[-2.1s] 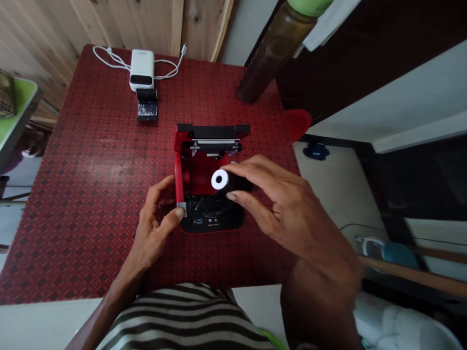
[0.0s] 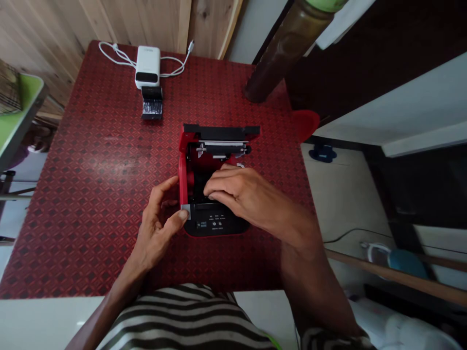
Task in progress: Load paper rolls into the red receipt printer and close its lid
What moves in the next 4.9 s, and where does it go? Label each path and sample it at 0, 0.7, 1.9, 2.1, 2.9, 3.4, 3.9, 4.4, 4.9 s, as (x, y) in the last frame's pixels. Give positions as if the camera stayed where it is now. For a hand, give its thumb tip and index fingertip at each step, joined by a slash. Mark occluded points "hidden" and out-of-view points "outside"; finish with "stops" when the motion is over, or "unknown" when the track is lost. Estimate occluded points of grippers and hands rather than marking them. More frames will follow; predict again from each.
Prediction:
black paper roll with white end: (202, 183) (210, 185) (210, 185) (210, 185) (210, 185) (210, 185) (201, 179) (199, 172) (205, 183)
left hand: (188, 205)/(182, 178) (192, 120)/(201, 124) (186, 194)/(180, 169) (188, 204)/(181, 174) stops
right hand: (210, 190)/(209, 205) (230, 210)/(211, 210) (238, 219)/(237, 201) (252, 222)/(254, 204) (250, 222)/(247, 199) (258, 209)/(255, 193) (209, 183)/(197, 183) (206, 174)/(193, 171) (210, 184)/(199, 182)

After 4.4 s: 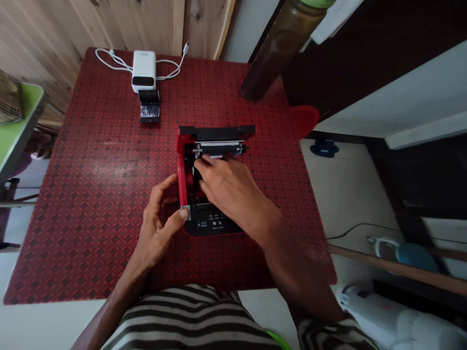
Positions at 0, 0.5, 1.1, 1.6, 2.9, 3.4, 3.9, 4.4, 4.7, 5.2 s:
black paper roll with white end: (198, 173) (204, 184) (291, 202) (285, 236) (250, 216) (250, 216) (250, 216) hidden hidden hidden
black paper roll with white end: (241, 170) (241, 170) (241, 170) (241, 170) (241, 170) (241, 169) (308, 171) (225, 185) (201, 185) (204, 187)
right hand: (205, 175)/(192, 172) (209, 185)/(198, 184) (290, 218)/(270, 192) (272, 243)/(274, 224) (274, 206)/(266, 188) (232, 176)/(229, 167) (280, 187)/(275, 166) (224, 193)/(213, 183) (212, 186)/(200, 190) (216, 184)/(205, 190)

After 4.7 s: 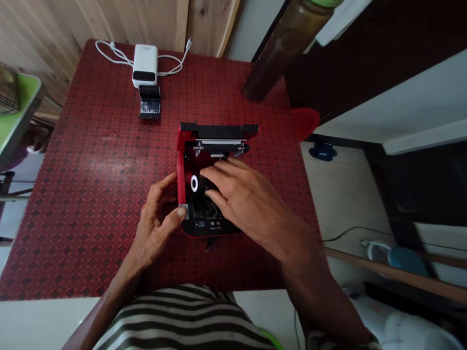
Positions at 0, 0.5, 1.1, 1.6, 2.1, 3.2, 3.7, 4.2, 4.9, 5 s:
red and black receipt printer: (212, 180) (213, 180) (213, 180) (213, 181) (210, 182) (210, 182) (213, 188) stops
black paper roll with white end: (201, 184) (203, 186) (199, 182) (202, 177) (213, 188) stops
left hand: (187, 204)/(181, 175) (186, 204)/(181, 175) (187, 204)/(181, 174) (186, 204)/(180, 175) (175, 183)/(171, 163) (191, 134)/(199, 136) (184, 124)/(200, 141) (191, 190)/(181, 160) (189, 193)/(180, 166) (187, 198)/(181, 171)
right hand: (211, 186)/(199, 189) (215, 183)/(204, 189) (206, 176)/(200, 182) (204, 196)/(191, 197) (220, 196)/(202, 209) (234, 220)/(213, 221) (236, 213)/(218, 215) (228, 213)/(214, 215) (233, 216)/(223, 203) (243, 214)/(246, 193)

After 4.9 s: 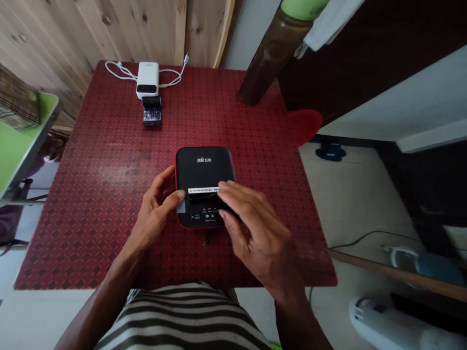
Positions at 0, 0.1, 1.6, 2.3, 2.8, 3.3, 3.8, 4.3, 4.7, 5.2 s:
black paper roll with white end: hidden hidden hidden hidden hidden (241, 213) (241, 213) (241, 213) (252, 213) (206, 182)
black paper roll with white end: (204, 180) (204, 180) (204, 180) (191, 179) (191, 175) (272, 162) (241, 173) stops
left hand: (186, 189)/(179, 166) (184, 193)/(180, 170) (180, 199)/(177, 174) stops
right hand: (225, 208)/(215, 195) (235, 206)/(236, 186) (227, 212)/(229, 192) (199, 177)/(187, 178) (202, 176)/(187, 168) (260, 172)/(274, 156) (236, 181)/(238, 169) (246, 220)/(245, 204) (249, 220)/(244, 204) (221, 185)/(205, 185)

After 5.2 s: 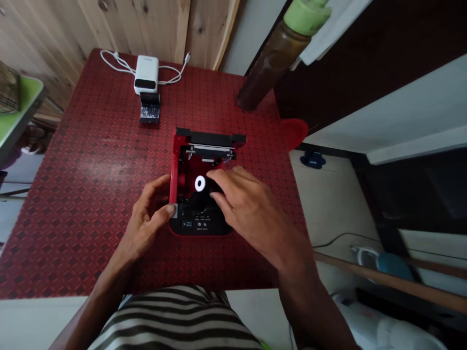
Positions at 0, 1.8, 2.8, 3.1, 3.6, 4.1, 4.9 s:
red and black receipt printer: (204, 183) hidden (203, 190) (203, 192) (203, 192) (203, 193) (204, 183)
black paper roll with white end: (205, 185) (199, 186) (199, 186) (199, 186) (199, 186) (199, 186) (190, 182)
right hand: (220, 189)/(205, 188) (213, 209)/(197, 213) (211, 219)/(205, 211) (226, 233)/(242, 208) (224, 234)/(225, 204) (222, 234)/(224, 205) (194, 178)/(186, 180)

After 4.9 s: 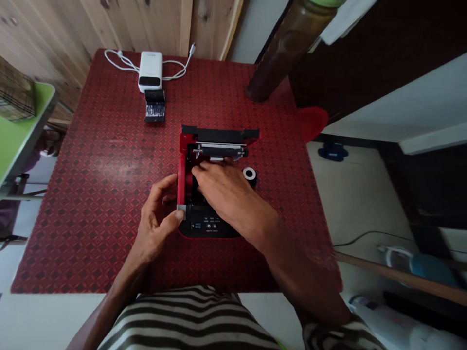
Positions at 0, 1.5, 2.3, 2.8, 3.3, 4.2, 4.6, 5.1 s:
black paper roll with white end: (198, 182) (245, 224) (245, 224) hidden hidden hidden hidden hidden
black paper roll with white end: (250, 176) (250, 176) (267, 174) (215, 187) (202, 179) stops
left hand: (185, 208)/(180, 176) (180, 205)/(175, 177) (184, 205)/(179, 176) (185, 208)/(181, 179) (186, 206)/(181, 179) (184, 205)/(181, 179) (184, 206)/(180, 179) (171, 184)/(167, 160)
right hand: (202, 177)/(193, 180) (284, 236)/(275, 225) (255, 180)/(254, 168) (223, 187)/(206, 184) (213, 181)/(199, 182) (210, 196)/(201, 211) (217, 195)/(208, 214) (215, 195)/(204, 205)

